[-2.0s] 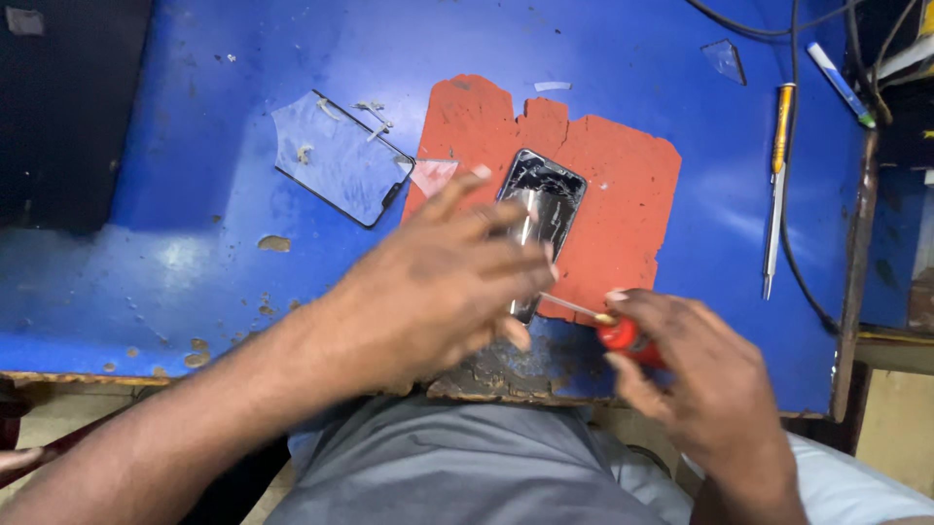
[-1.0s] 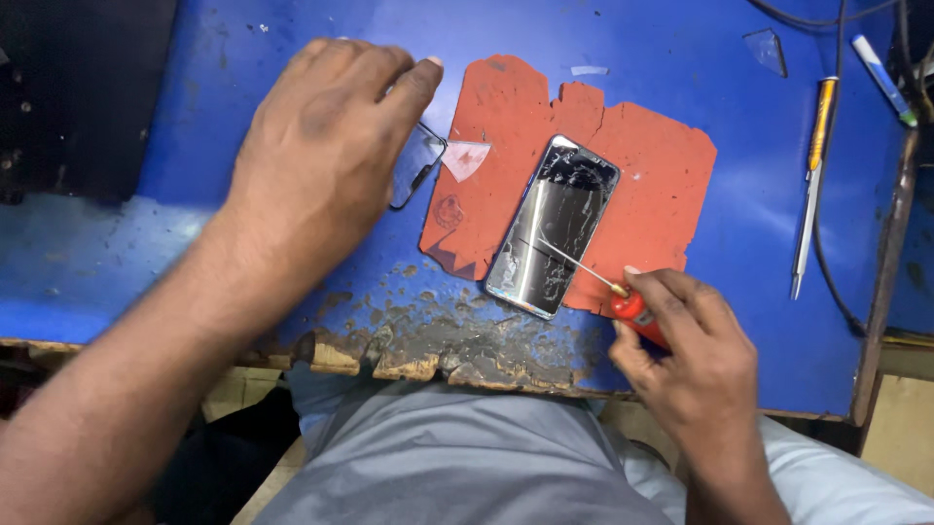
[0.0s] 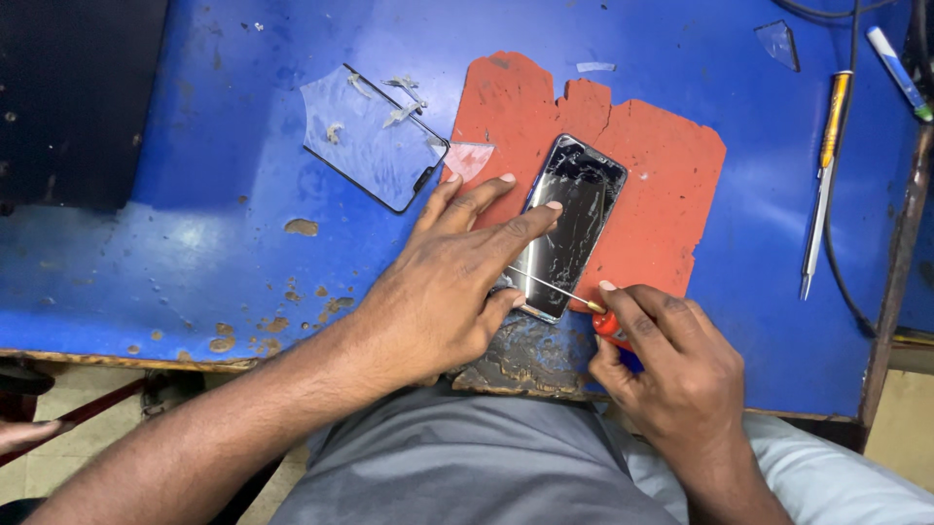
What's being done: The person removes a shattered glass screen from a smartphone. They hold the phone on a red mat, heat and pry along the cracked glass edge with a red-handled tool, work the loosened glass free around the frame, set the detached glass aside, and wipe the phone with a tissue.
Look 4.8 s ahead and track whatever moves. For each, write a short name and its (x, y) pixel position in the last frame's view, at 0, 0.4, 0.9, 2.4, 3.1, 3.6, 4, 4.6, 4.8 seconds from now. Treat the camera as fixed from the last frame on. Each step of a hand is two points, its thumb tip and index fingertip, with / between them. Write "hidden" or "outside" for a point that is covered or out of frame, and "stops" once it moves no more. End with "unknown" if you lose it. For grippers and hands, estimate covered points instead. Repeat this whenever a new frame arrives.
red-handled tool with thin metal rod: (610, 327) (601, 321) (608, 327) (658, 343) (607, 357) (606, 360) (606, 357) (590, 347) (594, 347)
left hand: (515, 298)/(548, 209) (517, 298)/(547, 209) (515, 298)/(546, 208) (384, 227)/(341, 232) (520, 314)/(536, 222) (522, 316)/(538, 218) (523, 315)/(539, 213) (521, 313)/(523, 204) (522, 312)/(526, 203)
right hand: (606, 338)/(608, 285) (603, 334)/(598, 281) (607, 339)/(607, 287) (638, 351)/(659, 305) (598, 364)/(608, 317) (598, 368)/(608, 321) (597, 366)/(607, 315) (585, 357)/(591, 308) (587, 354)/(593, 307)

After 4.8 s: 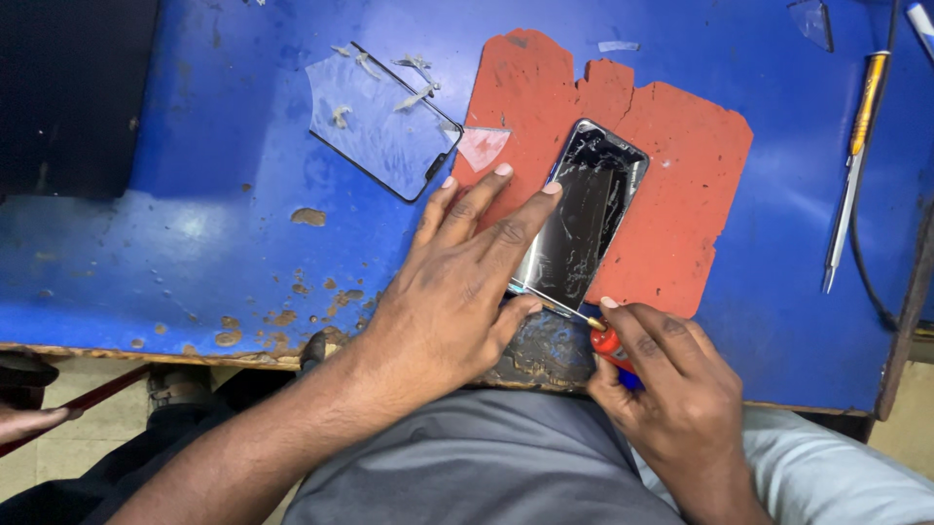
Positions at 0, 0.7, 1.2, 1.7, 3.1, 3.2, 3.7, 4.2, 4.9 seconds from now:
black smartphone with cracked screen: (579, 217) (580, 217) (579, 218) (580, 219) (547, 240) (548, 239) (557, 243) stops
red-handled tool with thin metal rod: (610, 344) (625, 351) (626, 355) (674, 344) (695, 328) (703, 322) (689, 281) (651, 282) (605, 303)
left hand: (536, 308)/(543, 193) (524, 311)/(544, 196) (523, 311)/(545, 193) (569, 326)/(562, 199) (512, 310)/(535, 208) (513, 311)/(536, 210) (531, 329)/(550, 216) (533, 332)/(547, 218) (532, 332)/(531, 222)
right hand: (602, 351)/(611, 303) (614, 363)/(625, 308) (617, 364)/(629, 311) (659, 352)/(681, 303) (687, 333)/(705, 283) (693, 329)/(710, 280) (669, 292)/(695, 239) (639, 286)/(657, 235) (601, 318)/(614, 261)

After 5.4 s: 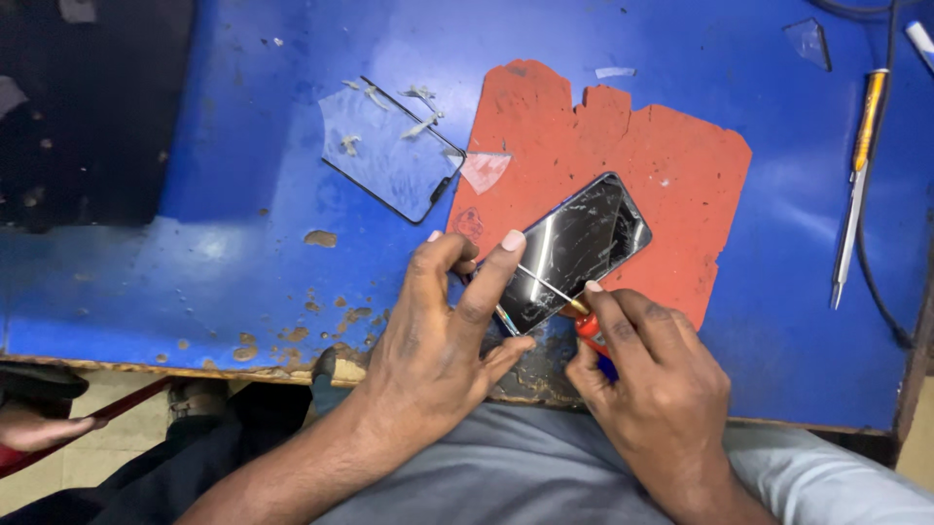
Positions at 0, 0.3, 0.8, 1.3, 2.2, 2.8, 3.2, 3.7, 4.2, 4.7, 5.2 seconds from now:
red-handled tool with thin metal rod: (591, 331) (598, 350) (690, 344) (711, 307) (737, 304) (728, 309) (687, 321) (694, 323) (721, 337) (700, 339) (666, 340)
left hand: (526, 343)/(511, 240) (522, 345)/(528, 295) (396, 328)/(383, 337) (402, 215)/(377, 247) (332, 196)/(336, 183) (329, 202)/(342, 207) (529, 350)/(521, 244) (505, 314)/(528, 215) (499, 312)/(527, 214) stops
right hand: (585, 342)/(594, 289) (589, 362)/(592, 306) (685, 339)/(684, 306) (702, 312)/(715, 265) (729, 309)/(739, 266) (721, 307)/(727, 268) (687, 317)/(680, 282) (697, 314)/(686, 283) (719, 335)/(715, 300) (699, 339)/(695, 302) (670, 337)/(662, 302)

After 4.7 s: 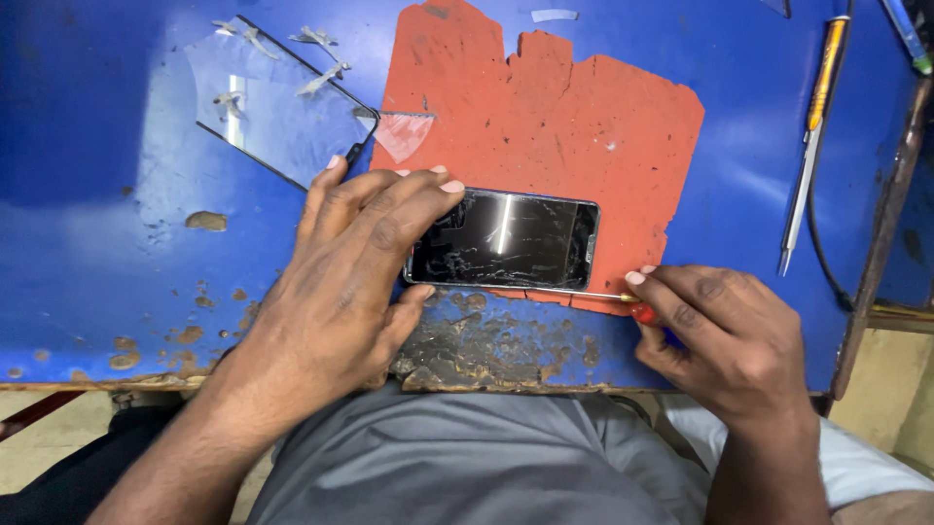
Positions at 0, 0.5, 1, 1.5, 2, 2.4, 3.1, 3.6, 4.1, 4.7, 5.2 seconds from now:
red-handled tool with thin metal rod: (647, 314) (610, 317) (606, 318) (570, 317) (544, 320) (554, 332) (660, 259) (627, 249) (639, 261) (604, 248) (609, 243)
left hand: (429, 294)/(446, 187) (427, 294)/(447, 185) (426, 293)/(439, 185) (426, 289)/(437, 183) (427, 291)/(436, 188) (427, 335)/(426, 311) (310, 219)/(326, 188) (437, 294)/(413, 201) (440, 299)/(444, 227) stops
right hand: (646, 313)/(641, 275) (615, 314)/(605, 278) (618, 312)/(602, 278) (584, 315)/(565, 273) (557, 320)/(539, 276) (555, 336)/(552, 289) (660, 264)/(658, 213) (635, 252)/(625, 202) (644, 265)/(640, 214) (617, 245)/(600, 197) (619, 239)/(603, 193)

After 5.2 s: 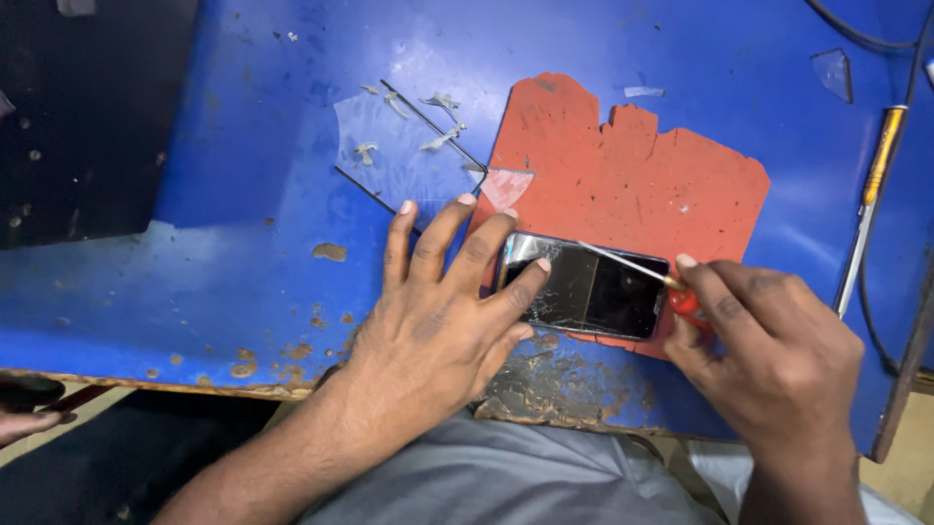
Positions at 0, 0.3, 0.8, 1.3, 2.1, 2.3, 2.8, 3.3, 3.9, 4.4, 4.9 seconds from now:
black smartphone with cracked screen: (581, 286) (582, 285) (580, 284) (579, 284) (577, 292) (577, 292) (578, 292) (576, 292) (603, 274) (598, 264) (598, 264)
red-handled tool with thin metal rod: (686, 303) (679, 308) (651, 296) (633, 288) (709, 343) (693, 322) (725, 325) (739, 336) (784, 258) hidden hidden
left hand: (524, 337)/(537, 272) (525, 338)/(537, 272) (523, 336)/(536, 271) (523, 338)/(535, 274) (414, 290)/(386, 305) (438, 259)/(461, 203) (526, 341)/(549, 235) (525, 343)/(545, 235) (558, 345)/(565, 255) (435, 319)/(453, 297) (455, 289)/(439, 273)
right hand: (692, 299)/(685, 258) (691, 302)/(683, 264) (663, 298)/(650, 249) (643, 288)/(632, 242) (721, 345)/(732, 303) (708, 328)/(718, 284) (750, 324)/(752, 286) (762, 343)/(768, 299) (762, 261)/(814, 212) outside outside

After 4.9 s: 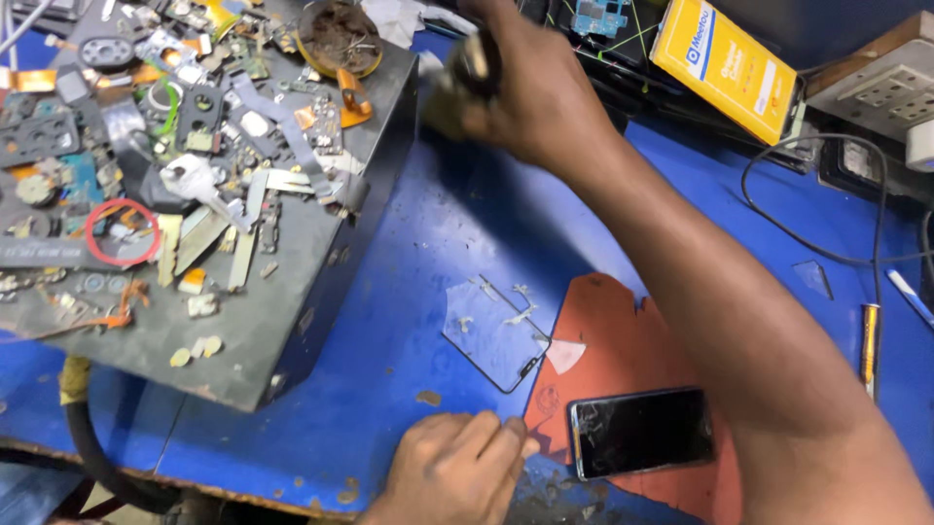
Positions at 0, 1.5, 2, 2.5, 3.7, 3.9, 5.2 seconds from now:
small bottle with metal cap: (461, 88) (483, 138) (483, 138) (483, 138) (483, 138) (483, 138) (513, 111)
white tissue: (391, 17) (381, 7) (599, 27) (562, 314) (545, 390) (542, 386) (662, 260)
left hand: (527, 447)/(515, 431) (528, 440)/(508, 428) (507, 425)/(511, 409) (517, 329)/(511, 288) (528, 356)/(539, 304) (492, 348)/(525, 353) (536, 111)/(537, 50)
right hand: (446, 97)/(460, 5) outside outside (627, 268)/(621, 278) (554, 378)/(562, 284) (573, 400)/(576, 342) (661, 241)/(674, 232)

